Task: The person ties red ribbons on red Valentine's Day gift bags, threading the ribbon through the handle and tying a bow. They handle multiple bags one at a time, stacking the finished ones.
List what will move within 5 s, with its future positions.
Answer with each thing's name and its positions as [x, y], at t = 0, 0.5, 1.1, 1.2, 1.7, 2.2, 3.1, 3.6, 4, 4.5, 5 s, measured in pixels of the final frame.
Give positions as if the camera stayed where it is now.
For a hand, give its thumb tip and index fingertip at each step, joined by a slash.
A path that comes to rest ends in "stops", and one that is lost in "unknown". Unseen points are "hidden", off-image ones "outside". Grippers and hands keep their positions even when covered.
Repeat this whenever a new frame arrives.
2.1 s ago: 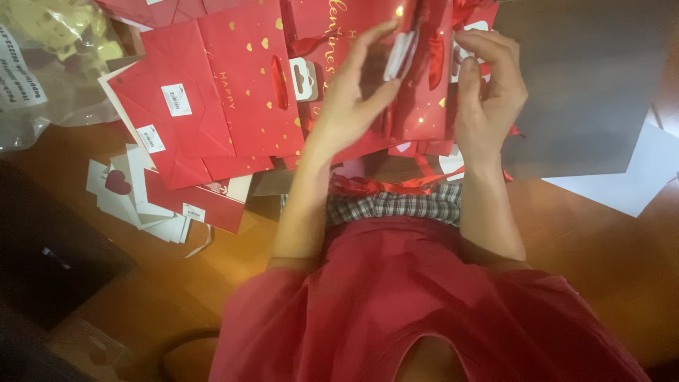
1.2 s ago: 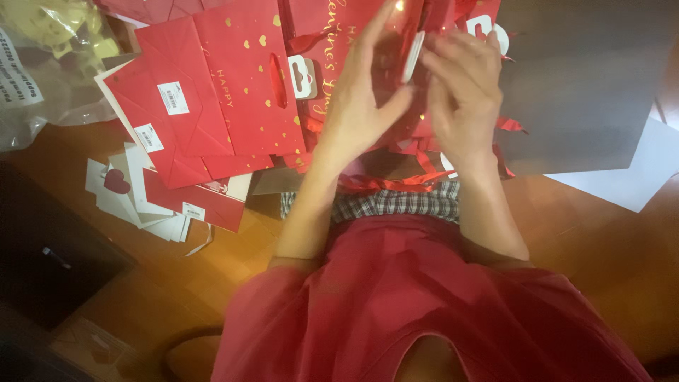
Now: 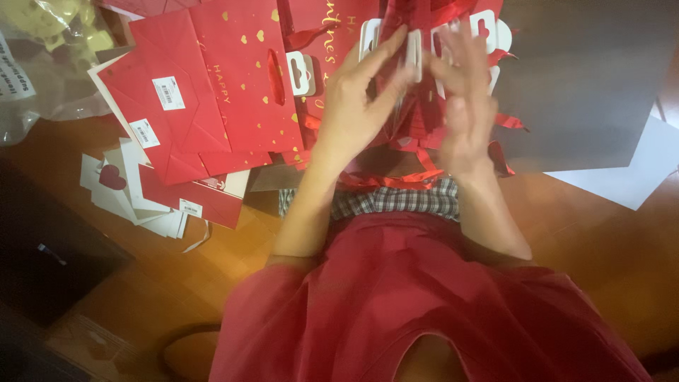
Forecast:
red Valentine gift bag: [419, 85] [405, 83] [400, 78] [400, 77] [396, 80] [393, 76] [399, 78] [396, 80] [397, 80] [398, 84] [402, 88]
bunch of red gift bags: [371, 62] [356, 63] [350, 58] [351, 56] [353, 56] [350, 58] [354, 58] [351, 60] [356, 60] [354, 66] [352, 68]
red ribbon with heart tag: [453, 163] [453, 163] [452, 153] [444, 157] [421, 45] [417, 46] [409, 53] [407, 52] [407, 54] [419, 52] [417, 48]
left hand: [409, 76]/[402, 25] [383, 72]/[385, 65] [377, 73]/[380, 55] [378, 69]/[376, 46] [378, 75]/[379, 57] [378, 72]/[378, 61] [376, 84]/[377, 13] [376, 80]/[372, 12] [379, 87]/[381, 24] [384, 51]/[388, 30] [381, 44]/[374, 42]
right hand: [458, 101]/[472, 33] [459, 77]/[458, 73] [425, 182]/[423, 166] [418, 185]/[421, 177] [437, 93]/[429, 57] [412, 113]/[406, 99] [422, 22]/[424, 19] [414, 19]/[420, 16] [405, 27]/[411, 23] [404, 34]/[409, 27] [481, 56]/[485, 41]

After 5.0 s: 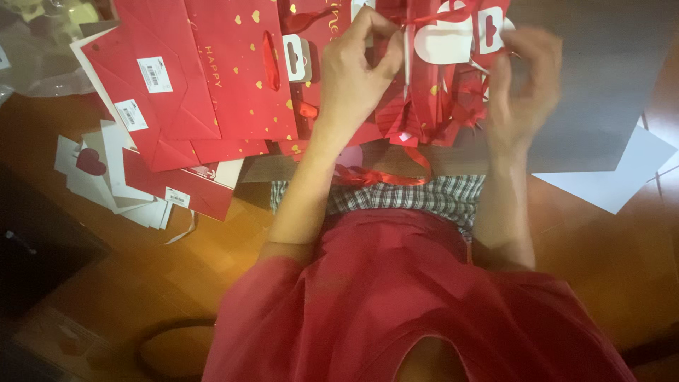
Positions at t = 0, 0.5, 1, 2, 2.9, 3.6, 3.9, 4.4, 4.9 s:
red ribbon with heart tag: [442, 40] [443, 43] [455, 52] [455, 51] [458, 53] [455, 53] [440, 54] [441, 53] hidden
left hand: [398, 36]/[391, 33] [382, 59]/[400, 47] [403, 69]/[392, 68] [405, 94]/[411, 69] [411, 96]/[412, 72] [409, 94]/[409, 70] [401, 92]/[404, 70] [404, 96]/[404, 68] [382, 92]/[374, 89]
right hand: [499, 55]/[505, 39] [443, 140]/[440, 133] [479, 127]/[479, 119] [437, 98]/[439, 92] [442, 101]/[446, 96] [432, 102]/[436, 86] [417, 99]/[424, 90] [423, 92]/[426, 86] [383, 139]/[434, 46]

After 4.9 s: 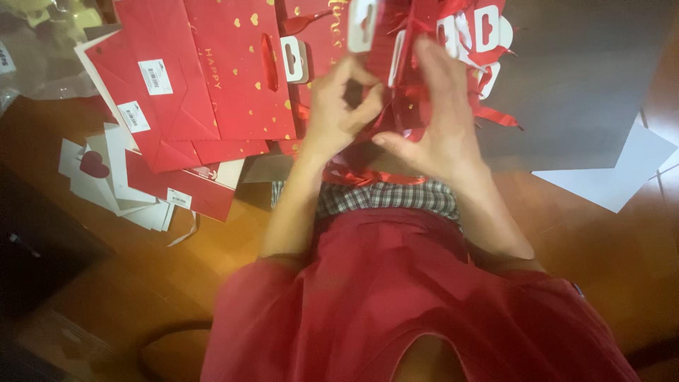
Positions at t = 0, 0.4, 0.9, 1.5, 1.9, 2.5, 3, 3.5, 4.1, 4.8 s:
red Valentine gift bag: [403, 80] [380, 79] [390, 79] [393, 72] [399, 77] [394, 71] [397, 70] [400, 74] [397, 71] [390, 75]
bunch of red gift bags: [366, 58] [354, 62] [364, 52] [355, 55] [355, 56] [348, 55] stops
red satin ribbon: [401, 178] [401, 178] [401, 178] [401, 178] [401, 178] [401, 178] [401, 178] [388, 173] [437, 176] [425, 53]
left hand: [377, 90]/[369, 88] [382, 118]/[348, 58] [370, 76]/[394, 19] [384, 65]/[369, 13] [368, 75]/[373, 15] [391, 71]/[378, 50] [384, 57]/[373, 45] [371, 61]/[372, 50] [367, 62]/[369, 40] [370, 66]/[370, 33]
right hand: [379, 137]/[426, 44] [382, 130]/[399, 67] [432, 96]/[438, 60] [391, 128]/[390, 102] [423, 78]/[446, 20] [426, 104]/[416, 76] [397, 128]/[396, 99] [395, 166]/[413, 149] [541, 187]/[529, 183] [410, 41]/[406, 37]

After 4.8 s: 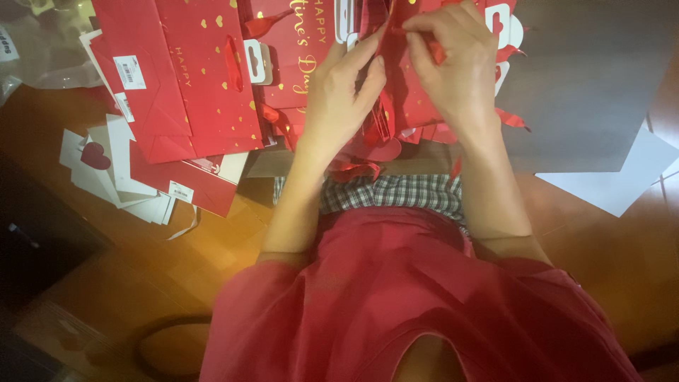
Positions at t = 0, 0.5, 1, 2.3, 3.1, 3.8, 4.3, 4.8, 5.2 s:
bunch of red gift bags: [355, 53] [357, 53] [357, 53] [359, 63] [358, 65] [363, 64] [371, 60] [368, 55] [361, 52]
red satin ribbon: [435, 51] hidden hidden [420, 70] [427, 45] [438, 51] [451, 50] [457, 52] [442, 60]
left hand: [377, 63]/[378, 28] [380, 64]/[381, 14] [381, 68]/[379, 9] [392, 66]/[383, 29] [380, 58]/[370, 43] [386, 84]/[388, 59] [385, 95]/[382, 83] [387, 79]/[389, 62] [380, 83]/[382, 25]
right hand: [419, 37]/[415, 33] [408, 37]/[405, 33] [401, 38]/[401, 31] [436, 72]/[435, 61] [410, 87]/[413, 81] [403, 90]/[406, 83] [404, 92]/[408, 71] [471, 66]/outside [478, 53]/[477, 36]

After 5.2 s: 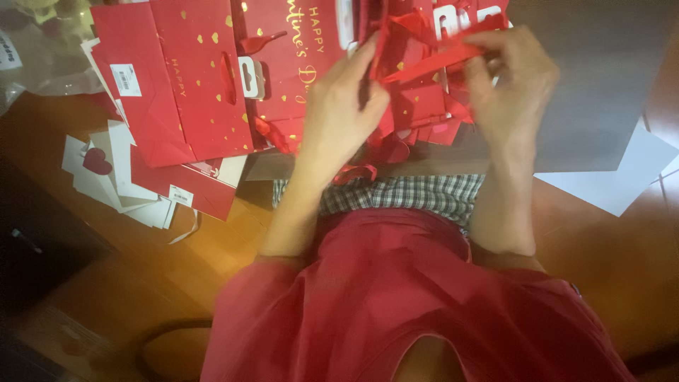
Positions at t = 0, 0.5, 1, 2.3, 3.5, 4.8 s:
red Valentine gift bag: [398, 72] [393, 69] [393, 58] hidden hidden hidden
red Valentine gift bag: hidden hidden [425, 80] [410, 76] [399, 83] [401, 79]
bunch of red gift bags: [355, 53] [361, 53] [378, 53] [369, 66] [357, 62] [360, 65]
red satin ribbon: [435, 60] [412, 31] hidden hidden hidden hidden
red ribbon with heart tag: [382, 155] [382, 155] hidden hidden [434, 44] [476, 48]
left hand: [374, 83]/[375, 27] [374, 75]/outside [395, 80]/[408, 29] [411, 72]/[380, 46] [376, 64]/[368, 42] [379, 64]/[369, 43]
right hand: [470, 53]/[468, 37] [383, 160]/[392, 161] [449, 75]/[460, 35] [375, 163]/[375, 131] [458, 73]/[461, 61] [504, 64]/[505, 57]

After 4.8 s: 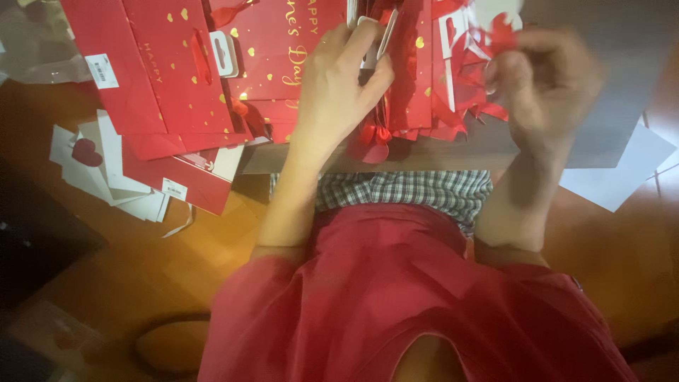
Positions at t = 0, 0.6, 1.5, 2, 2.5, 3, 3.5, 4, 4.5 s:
red ribbon with heart tag: [490, 45] [445, 84] [438, 91] [439, 91] [432, 88] [425, 91] stops
left hand: [383, 58]/[373, 36] [383, 58]/[374, 38] [385, 59]/[376, 36] [386, 60]/[379, 37] [378, 61]/[373, 40] [372, 59]/[369, 18] stops
right hand: [513, 61]/[515, 53] [476, 69]/[472, 49] [502, 29]/[502, 16] [484, 35]/[472, 26] [450, 23]/[458, 9] [425, 34]/[431, 20] [426, 42]/[425, 33] [428, 42]/[427, 34] [409, 31]/[418, 6]

